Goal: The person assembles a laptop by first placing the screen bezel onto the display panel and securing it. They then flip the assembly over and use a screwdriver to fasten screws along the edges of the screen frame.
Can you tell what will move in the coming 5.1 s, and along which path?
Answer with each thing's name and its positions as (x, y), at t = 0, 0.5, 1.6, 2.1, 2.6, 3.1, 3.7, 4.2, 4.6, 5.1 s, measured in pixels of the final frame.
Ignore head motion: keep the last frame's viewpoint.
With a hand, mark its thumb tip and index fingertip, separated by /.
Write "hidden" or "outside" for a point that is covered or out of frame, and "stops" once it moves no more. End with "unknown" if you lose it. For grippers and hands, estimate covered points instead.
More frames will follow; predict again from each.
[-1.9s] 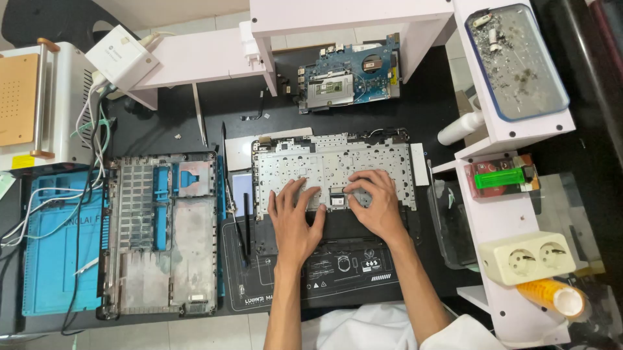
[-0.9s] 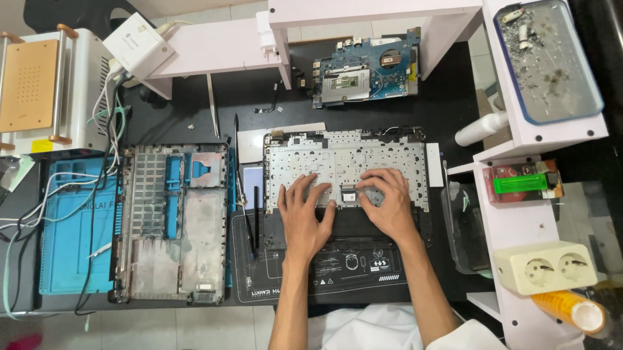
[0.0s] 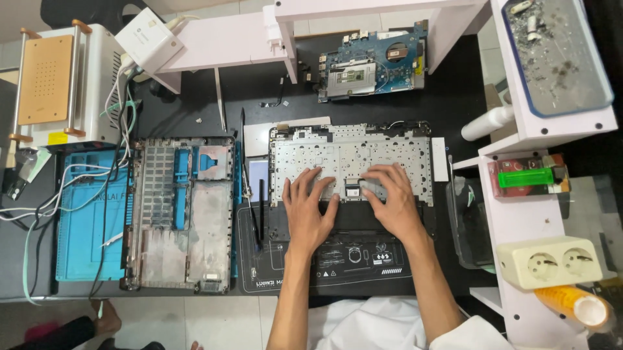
laptop palmrest with silver keyboard backplate: (351, 183) (352, 185) (359, 185) (357, 183) (356, 185) (354, 186) (355, 180) (360, 165) (361, 145) (362, 106)
left hand: (336, 197)/(333, 180) (350, 246)/(346, 229) (355, 244)/(341, 227) (353, 244)/(341, 230) (355, 249)/(346, 233) (354, 249)/(345, 233) (353, 242)/(346, 224) (355, 216)/(345, 195) (358, 172)/(343, 157) (357, 103)/(335, 96)
right hand: (364, 191)/(365, 177) (363, 247)/(361, 231) (364, 267)/(365, 261) (350, 253)/(354, 217) (357, 274)/(359, 238) (358, 263)/(358, 234) (351, 235)/(349, 206) (346, 224)/(346, 193) (346, 221)/(345, 191) (346, 219)/(343, 189)

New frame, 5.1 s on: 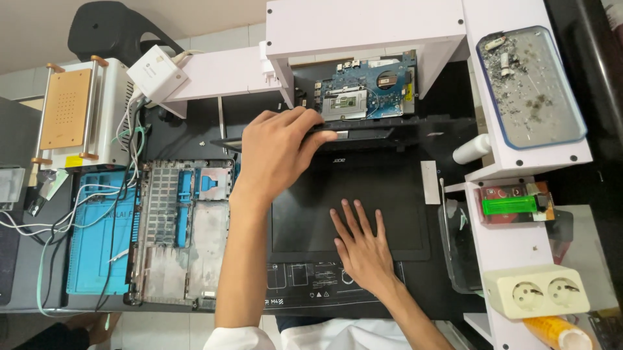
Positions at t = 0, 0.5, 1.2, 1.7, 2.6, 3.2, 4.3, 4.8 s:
laptop palmrest with silver keyboard backplate: (343, 135) (349, 146) (342, 205) stops
left hand: (335, 134)/(316, 127) (337, 155)/(319, 145) (340, 269)/(331, 252) (320, 252)/(310, 239) (262, 231)/(259, 227) (260, 232)/(258, 228) (261, 235)/(260, 228) (264, 236)/(264, 229)
right hand: (337, 240)/(334, 211) (338, 242)/(334, 212) (444, 223)/(420, 211) (424, 233)/(419, 213) (438, 227)/(406, 209) (444, 230)/(409, 209) (441, 242)/(403, 217) (447, 230)/(412, 209)

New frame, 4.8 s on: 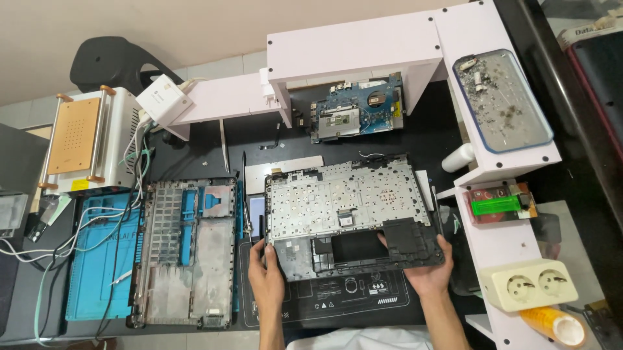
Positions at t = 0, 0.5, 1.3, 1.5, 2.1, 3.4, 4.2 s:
laptop palmrest with silver keyboard backplate: (347, 216) (348, 222) (345, 222) (344, 219) (339, 211) (333, 195) (341, 198)
left hand: (269, 249)/(267, 242) (276, 243)/(270, 236) (274, 250)/(269, 245) (268, 251)/(261, 245) (261, 246)/(253, 238) (245, 207)/(240, 211) (261, 201)/(266, 204)
right hand: (443, 234)/(409, 216) (437, 235)/(404, 217) (440, 232)/(406, 217) (445, 231)/(411, 213) (443, 222)/(403, 206) (419, 181)/(407, 167) (420, 198)/(414, 182)

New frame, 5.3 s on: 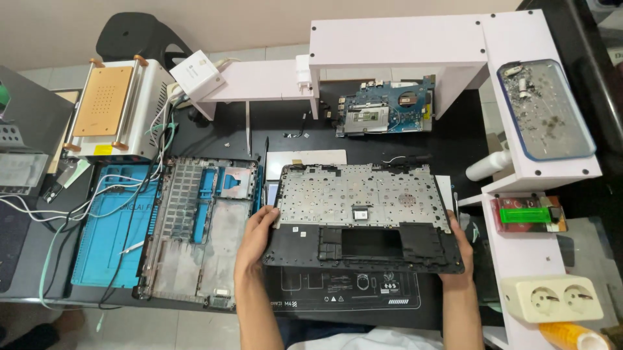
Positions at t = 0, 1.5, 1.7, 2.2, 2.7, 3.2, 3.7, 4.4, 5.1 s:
laptop palmrest with silver keyboard backplate: (361, 214) (355, 224) (354, 221) (297, 220) (213, 243) (188, 249) (195, 245) (198, 234) (198, 234)
black Acer laptop screen assembly: hidden hidden hidden (371, 234) (371, 234) (371, 234) (371, 234) (353, 226) (360, 225)
left hand: (274, 211)/(281, 214) (281, 229)/(281, 225) (278, 230)/(278, 226) (228, 272)/(225, 269) (182, 325)/(181, 323) (178, 331)/(168, 329) (186, 329)/(173, 327) (327, 272)/(318, 250) (328, 283)/(331, 294)
right hand: (454, 222)/(440, 208) (423, 220)/(422, 205) (421, 213)/(420, 201) (351, 181)/(353, 165) (229, 180)/(227, 162) (200, 188)/(188, 166) (211, 190)/(193, 172) (346, 193)/(349, 173) (355, 188)/(364, 177)

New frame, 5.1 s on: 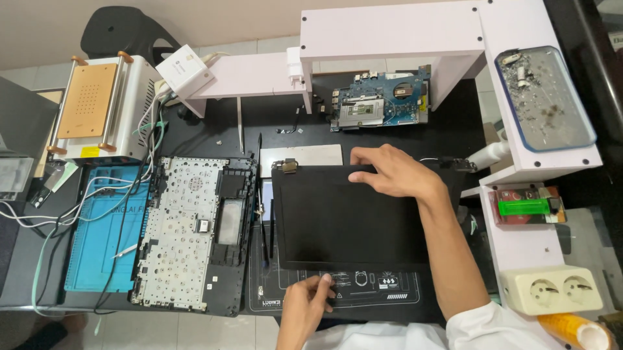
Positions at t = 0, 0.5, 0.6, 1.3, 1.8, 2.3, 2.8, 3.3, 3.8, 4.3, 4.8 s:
black Acer laptop screen assembly: (358, 216) (310, 169) (306, 159) (327, 205) (351, 212) (354, 195) (353, 186) (358, 186) stops
left hand: (327, 275)/(331, 286) (339, 281)/(337, 277) (318, 276)/(318, 271) (234, 217)/(245, 210) (278, 181)/(274, 177) (282, 162)/(277, 161) (287, 157)/(279, 152) (357, 241)/(357, 210) (358, 242)/(357, 206) (358, 242)/(356, 205) (358, 244)/(353, 222)
right hand: (352, 180)/(360, 167) (385, 155)/(390, 153) (399, 152)/(404, 153) (465, 199)/(423, 192) (426, 205)/(433, 197) (429, 180)/(437, 174) (424, 174)/(430, 170) (368, 247)/(366, 216) (370, 243)/(371, 220) (367, 243)/(369, 217) (366, 245)/(371, 224)

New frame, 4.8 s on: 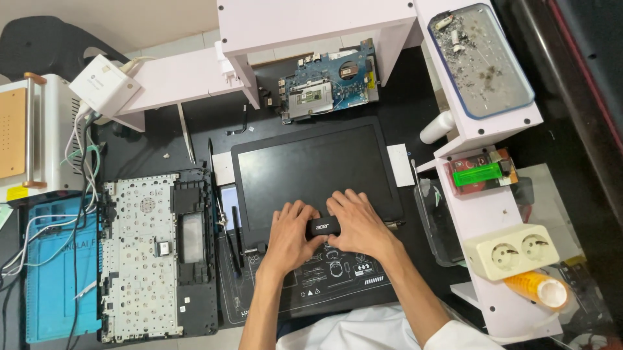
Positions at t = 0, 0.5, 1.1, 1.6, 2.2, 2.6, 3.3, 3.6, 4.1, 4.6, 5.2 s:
left hand: (325, 238)/(316, 217) (322, 239)/(312, 220) (312, 243)/(300, 222) (290, 249)/(279, 228) (268, 251)/(266, 228) (280, 250)/(274, 230) (287, 248)/(276, 227) (280, 247)/(277, 227) (274, 248)/(270, 227) (276, 240)/(274, 228) (274, 251)/(265, 230)
right hand: (333, 237)/(335, 216) (335, 237)/(335, 221) (334, 238)/(333, 220) (302, 249)/(301, 225) (281, 250)/(284, 227) (291, 250)/(297, 227) (310, 244)/(319, 222) (314, 243)/(319, 222) (314, 244)/(318, 222) (319, 243)/(316, 221) (313, 242)/(317, 220)

